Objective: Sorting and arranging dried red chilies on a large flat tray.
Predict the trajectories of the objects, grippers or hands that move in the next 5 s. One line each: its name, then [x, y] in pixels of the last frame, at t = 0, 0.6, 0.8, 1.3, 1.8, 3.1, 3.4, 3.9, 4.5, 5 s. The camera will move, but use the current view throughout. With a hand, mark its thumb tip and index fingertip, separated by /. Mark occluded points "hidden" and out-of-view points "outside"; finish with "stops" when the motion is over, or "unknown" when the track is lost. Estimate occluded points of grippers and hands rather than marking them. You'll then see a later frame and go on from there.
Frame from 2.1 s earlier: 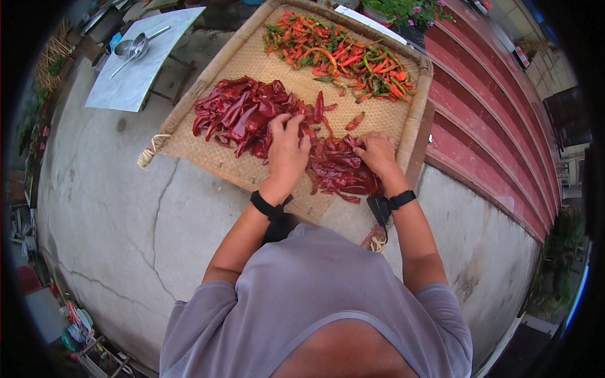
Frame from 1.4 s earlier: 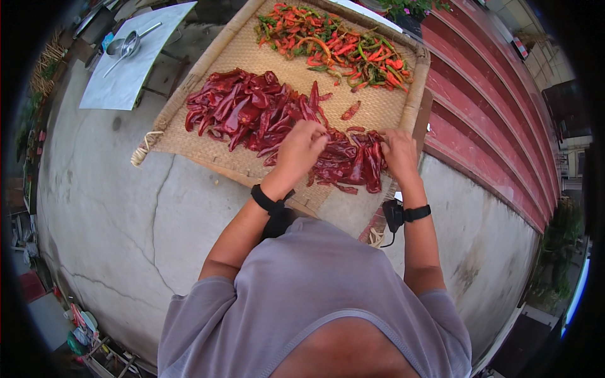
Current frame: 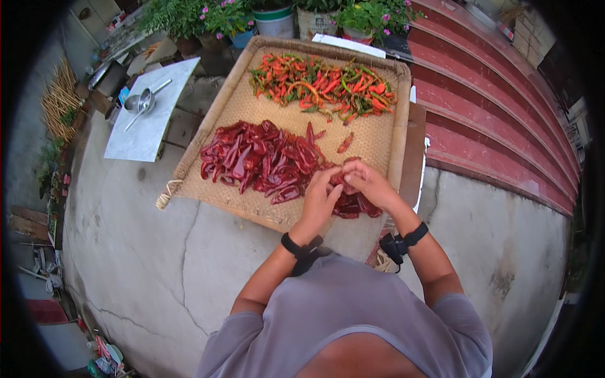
small reddish-brown dried chili: [346, 143] [341, 149] [349, 158] stops
long dark red dried chili: hidden hidden hidden hidden hidden [311, 201] [307, 198] [259, 145] hidden hidden
left hand: [341, 187]/[338, 170] [300, 179]/[299, 166] [327, 206]/[328, 193] [329, 219]/[329, 196] [335, 214]/[324, 192] [312, 214]/[312, 200] [306, 211]/[304, 195] [264, 161]/[251, 145] [343, 192]/[347, 172] [294, 168]/[290, 158]
right hand: [347, 174]/[343, 171] [347, 155]/[340, 147] [350, 154]/[347, 147] [365, 183]/[366, 168] [350, 195]/[355, 182] [386, 175]/[389, 167] [387, 174]/[389, 167] [386, 172]/[389, 166] [374, 189]/[377, 181] [368, 193]/[372, 182]

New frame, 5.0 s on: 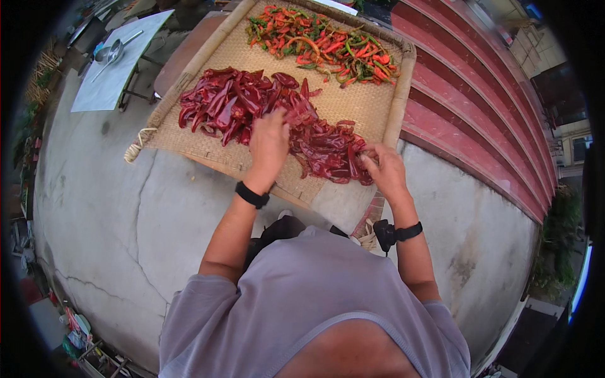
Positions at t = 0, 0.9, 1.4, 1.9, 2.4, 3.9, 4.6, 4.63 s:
pile of dried dark red chilies: [265, 112] [288, 132] [276, 124] [298, 130] [293, 129] [281, 126] stops
left hand: [287, 123]/[283, 112] [317, 183]/[299, 166] [322, 152]/[323, 133] [287, 129]/[282, 117] [312, 162]/[310, 153] [325, 169]/[321, 158] [309, 167]/[292, 153] [313, 175]/[298, 160]
right hand: [360, 159]/[365, 149] [457, 270]/[441, 266] [516, 284]/[508, 294] [524, 237]/[522, 252] [536, 201]/[540, 206] [394, 146]/[380, 139] [356, 133]/[347, 130] [356, 130]/[346, 127]

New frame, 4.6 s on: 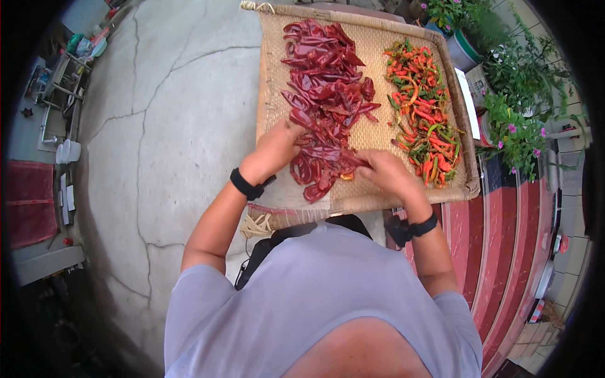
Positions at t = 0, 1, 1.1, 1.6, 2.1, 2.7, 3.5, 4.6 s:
left hand: [297, 148]/[303, 128] [296, 155]/[296, 147] [297, 153]/[298, 144] [307, 152]/[311, 131] [305, 186]/[306, 167] [298, 183]/[314, 160] [298, 169]/[307, 152] [312, 173]/[314, 167]
right hand: [360, 170]/[358, 160] [347, 126]/[349, 121] [347, 107]/[349, 100] [333, 153]/[341, 145] [340, 144]/[345, 139] [340, 163]/[335, 157] [338, 169]/[337, 162] [369, 157]/[371, 150]

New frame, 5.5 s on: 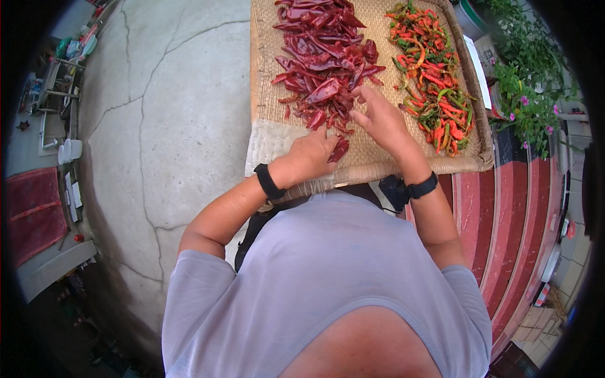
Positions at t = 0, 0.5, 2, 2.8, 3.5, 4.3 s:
pile of dried dark red chilies: [324, 64] [323, 56] [320, 32] [322, 38] stops
small thin dried chili: hidden hidden hidden [364, 100] [373, 105] [366, 116]
left hand: [330, 166]/[334, 142] [324, 158]/[321, 134] [306, 104]/[312, 84] [195, 196]/[199, 181] [171, 161]/[179, 147] [255, 110]/[277, 108]
right hand: [352, 116]/[355, 103] [369, 144]/[368, 129] [324, 91]/[328, 77] [302, 116]/[305, 108] [368, 111]/[373, 116] [367, 122]/[374, 125]

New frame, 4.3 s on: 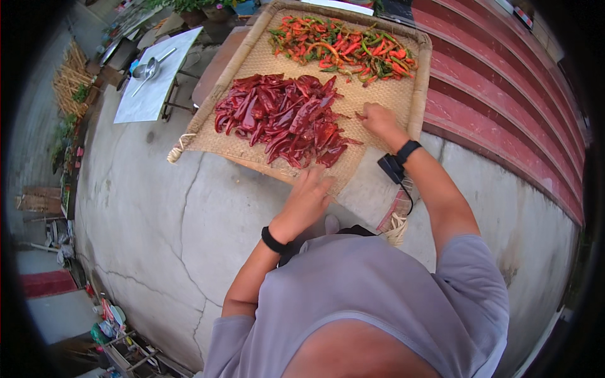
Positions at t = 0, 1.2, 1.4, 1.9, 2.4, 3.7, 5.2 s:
small thin dried chili: [359, 116] [383, 133] [383, 133] [383, 133] [383, 133] hidden hidden
pointed dark red dried chili: [331, 157] [342, 160] [339, 158] [349, 177] [378, 143] hidden hidden
left hand: [324, 197]/[334, 178] [329, 178]/[334, 169] [325, 171]/[331, 164] [337, 175]/[340, 171] [305, 142]/[308, 128] [296, 117]/[299, 98] [331, 112]/[332, 105]
right hand: [363, 118]/[367, 114] [403, 160]/[398, 155] [428, 180]/[427, 168] [354, 187]/[350, 171] [383, 151]/[389, 135] [377, 147]/[387, 135] [294, 169]/[294, 181]

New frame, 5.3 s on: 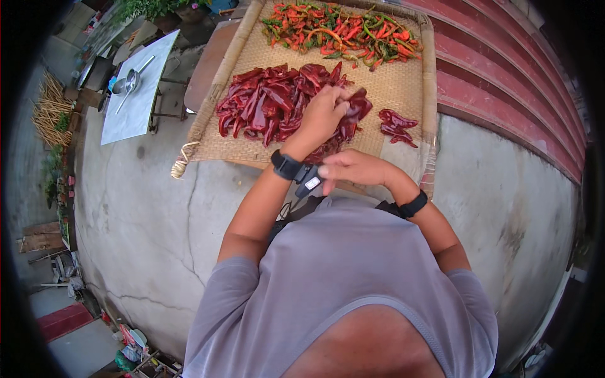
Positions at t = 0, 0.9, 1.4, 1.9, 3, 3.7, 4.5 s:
wide dark red dried chili: [359, 106] [349, 126] [358, 147] [402, 141] hidden hidden hidden
left hand: [345, 105]/[345, 97] [339, 130]/[340, 125] [350, 145]/[354, 136] [318, 123]/[321, 111] [340, 136]/[341, 128] [328, 144]/[327, 133] [336, 149]/[331, 135]
right hand: [322, 169]/[322, 180] [405, 104]/[402, 91] [362, 144]/[356, 132] [413, 143]/[409, 131] [400, 135]/[405, 122] [394, 152]/[390, 140] [378, 140]/[374, 120]

